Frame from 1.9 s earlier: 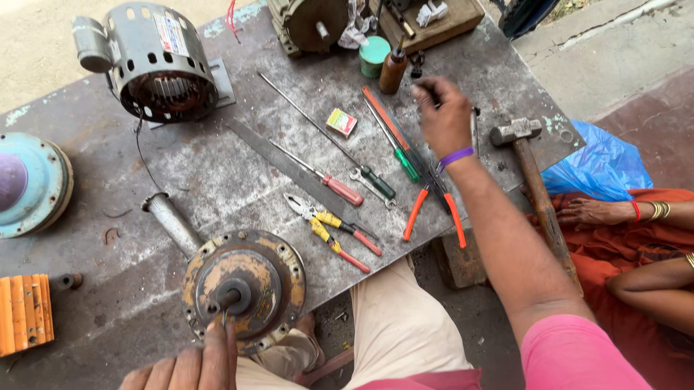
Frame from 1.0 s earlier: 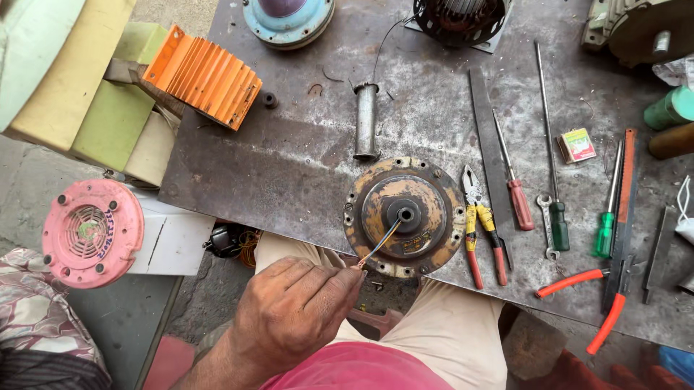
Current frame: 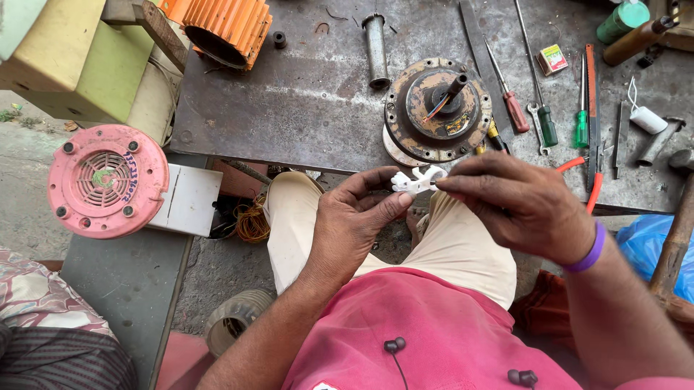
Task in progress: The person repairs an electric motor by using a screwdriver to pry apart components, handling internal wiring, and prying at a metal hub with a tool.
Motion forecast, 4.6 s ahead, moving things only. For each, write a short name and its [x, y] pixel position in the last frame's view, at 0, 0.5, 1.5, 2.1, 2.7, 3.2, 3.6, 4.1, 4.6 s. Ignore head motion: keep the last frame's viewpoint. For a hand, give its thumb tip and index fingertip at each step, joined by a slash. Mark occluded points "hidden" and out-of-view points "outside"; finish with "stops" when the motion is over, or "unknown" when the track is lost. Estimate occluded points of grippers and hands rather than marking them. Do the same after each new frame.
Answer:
rusty round fan motor with shaft and wires: [438, 109] [438, 109] [438, 109] [438, 109] [438, 109] [438, 128] [436, 123] [442, 119] [446, 118]
white plastic capacitor bracket: [418, 181] [418, 185] [494, 140] [486, 103] [476, 96] [466, 99] [466, 101] [475, 95] [477, 97]
left hand: [405, 200]/[399, 172] [401, 204]/[404, 179] [472, 116]/[462, 80] [481, 96]/[495, 77] [471, 118]/[488, 70] [463, 124]/[477, 83] [462, 119]/[466, 82] [470, 115]/[471, 78] [471, 116]/[469, 77]
right hand: [454, 199]/[444, 178] [435, 194]/[436, 182] [496, 157]/[506, 146] [494, 115]/[506, 102] [482, 112]/[495, 100] [475, 117]/[484, 103] [558, 90]/[565, 79] [554, 145]/[567, 136] [595, 137]/[610, 112]

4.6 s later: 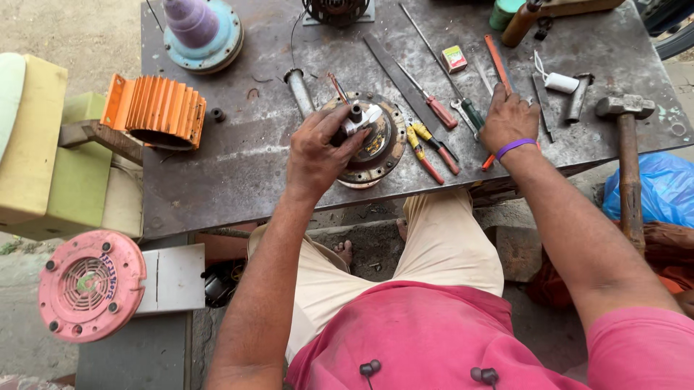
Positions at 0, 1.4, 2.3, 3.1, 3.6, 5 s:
screwdriver with bright green handle: [485, 80] [410, 191] [410, 185] [419, 181] [416, 177] [430, 178]
right hand: [500, 113]/[504, 89] [431, 192]/[420, 198] [417, 198]/[424, 186] [425, 192]/[429, 178] [423, 194]/[425, 182] [436, 183]/[440, 171]

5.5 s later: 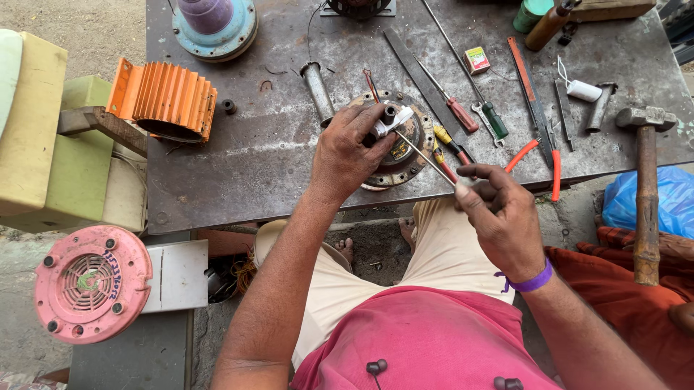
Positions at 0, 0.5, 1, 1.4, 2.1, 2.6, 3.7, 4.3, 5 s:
rusty round fan motor with shaft and wires: [395, 142] [396, 140] [392, 140] [397, 143] [396, 143] [392, 145] [402, 148] [406, 131] [398, 130]
screwdriver with bright green handle: [453, 185] [454, 185] [455, 180] [458, 183] [450, 187] [444, 193] [457, 189] [568, 127] [568, 127]
white cylindrical capacitor with leads: [583, 91] [583, 91] [583, 91] [583, 91] [583, 91] [583, 91] [583, 91] [568, 87] [421, 143]
left hand: [393, 139]/[384, 104] [397, 139]/[382, 85] [397, 137]/[384, 98] [398, 137]/[388, 104] [394, 138]/[386, 107] [392, 136]/[385, 103] [391, 147]/[402, 109] [388, 134]/[387, 103] [389, 140]/[389, 134]
right hand: [457, 193]/[458, 179] [464, 185]/[464, 173] [464, 184]/[464, 168] [470, 181]/[465, 171] [457, 193]/[449, 189] [448, 202]/[442, 183] [468, 196]/[457, 185] [565, 101]/[576, 76] [411, 161]/[435, 147]

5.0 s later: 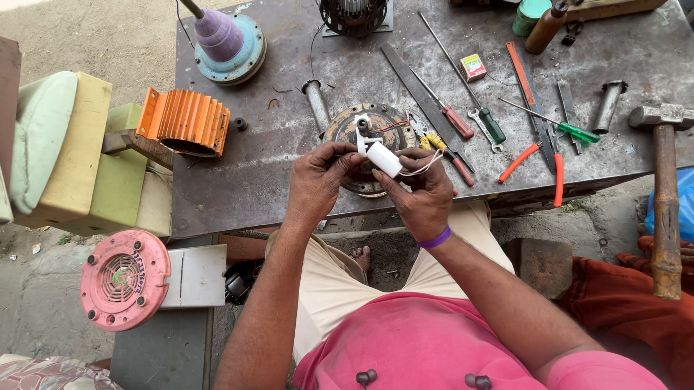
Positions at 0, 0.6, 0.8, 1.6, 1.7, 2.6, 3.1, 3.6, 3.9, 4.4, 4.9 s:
white cylindrical capacitor with leads: [384, 159] [376, 165] [373, 166] [366, 152] [364, 151] [341, 136] stops
left hand: [356, 158]/[359, 152] [353, 159]/[353, 152] [353, 158]/[351, 148] [350, 153]/[357, 143] [347, 151]/[355, 143] [347, 195]/[355, 180] [357, 185]/[365, 159] [371, 177]/[364, 158] [367, 174]/[366, 153] [354, 156]/[351, 147] [361, 170]/[362, 152]
right hand: [381, 176]/[402, 163] [376, 185]/[386, 159] [376, 185]/[383, 158] [380, 161]/[373, 126] [376, 161]/[373, 126] [359, 203]/[366, 192] [372, 175]/[368, 164] [385, 163]/[378, 155] [381, 169]/[379, 159] [381, 179]/[377, 169] [362, 174]/[366, 152]

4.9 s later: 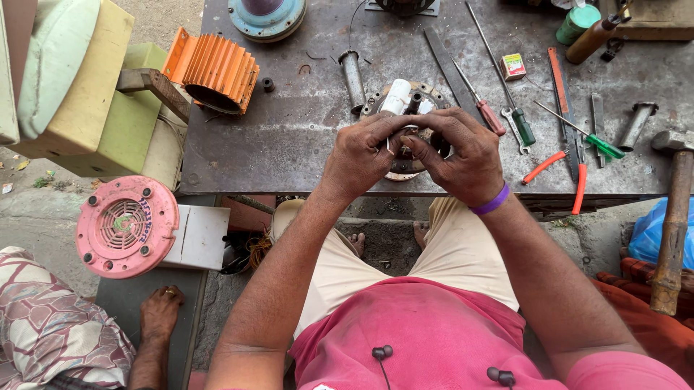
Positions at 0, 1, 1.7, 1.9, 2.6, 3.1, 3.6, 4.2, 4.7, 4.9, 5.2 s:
left hand: [410, 136]/[415, 117] [417, 135]/[416, 118] [416, 142]/[413, 130] [416, 144]/[414, 131] [412, 149]/[418, 133] [414, 149]/[420, 132] [413, 143]/[415, 128] [404, 129]/[408, 116] [406, 125]/[408, 113] [409, 127]/[412, 116] [414, 139]/[418, 127]
right hand: [412, 140]/[422, 117] [433, 116]/[432, 113] [426, 137]/[432, 119] [427, 140]/[432, 125] [431, 137]/[434, 141] [436, 146]/[435, 130] [429, 150]/[438, 142] [420, 141]/[426, 130] [417, 158]/[412, 142] [432, 129]/[434, 110] [431, 131]/[436, 125]

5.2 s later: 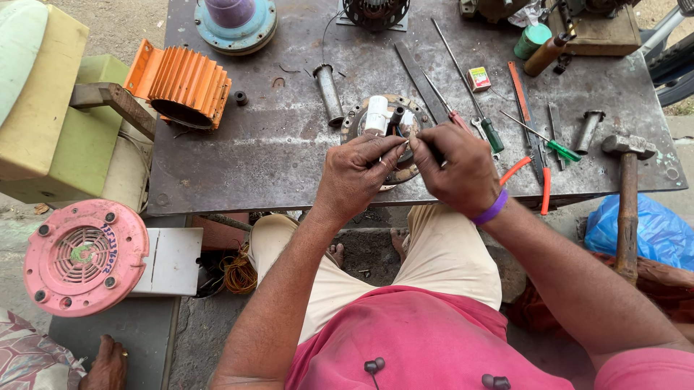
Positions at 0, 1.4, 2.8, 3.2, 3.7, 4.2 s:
left hand: [400, 153]/[403, 141] [396, 164]/[400, 150] [398, 163]/[402, 147] [399, 167]/[404, 151] [399, 165]/[404, 150] [404, 163]/[409, 148]
right hand: [415, 144]/[419, 139] [415, 166]/[420, 148] [416, 160]/[414, 152] [417, 157]/[421, 146] [420, 154]/[415, 149] [419, 151]/[413, 152]

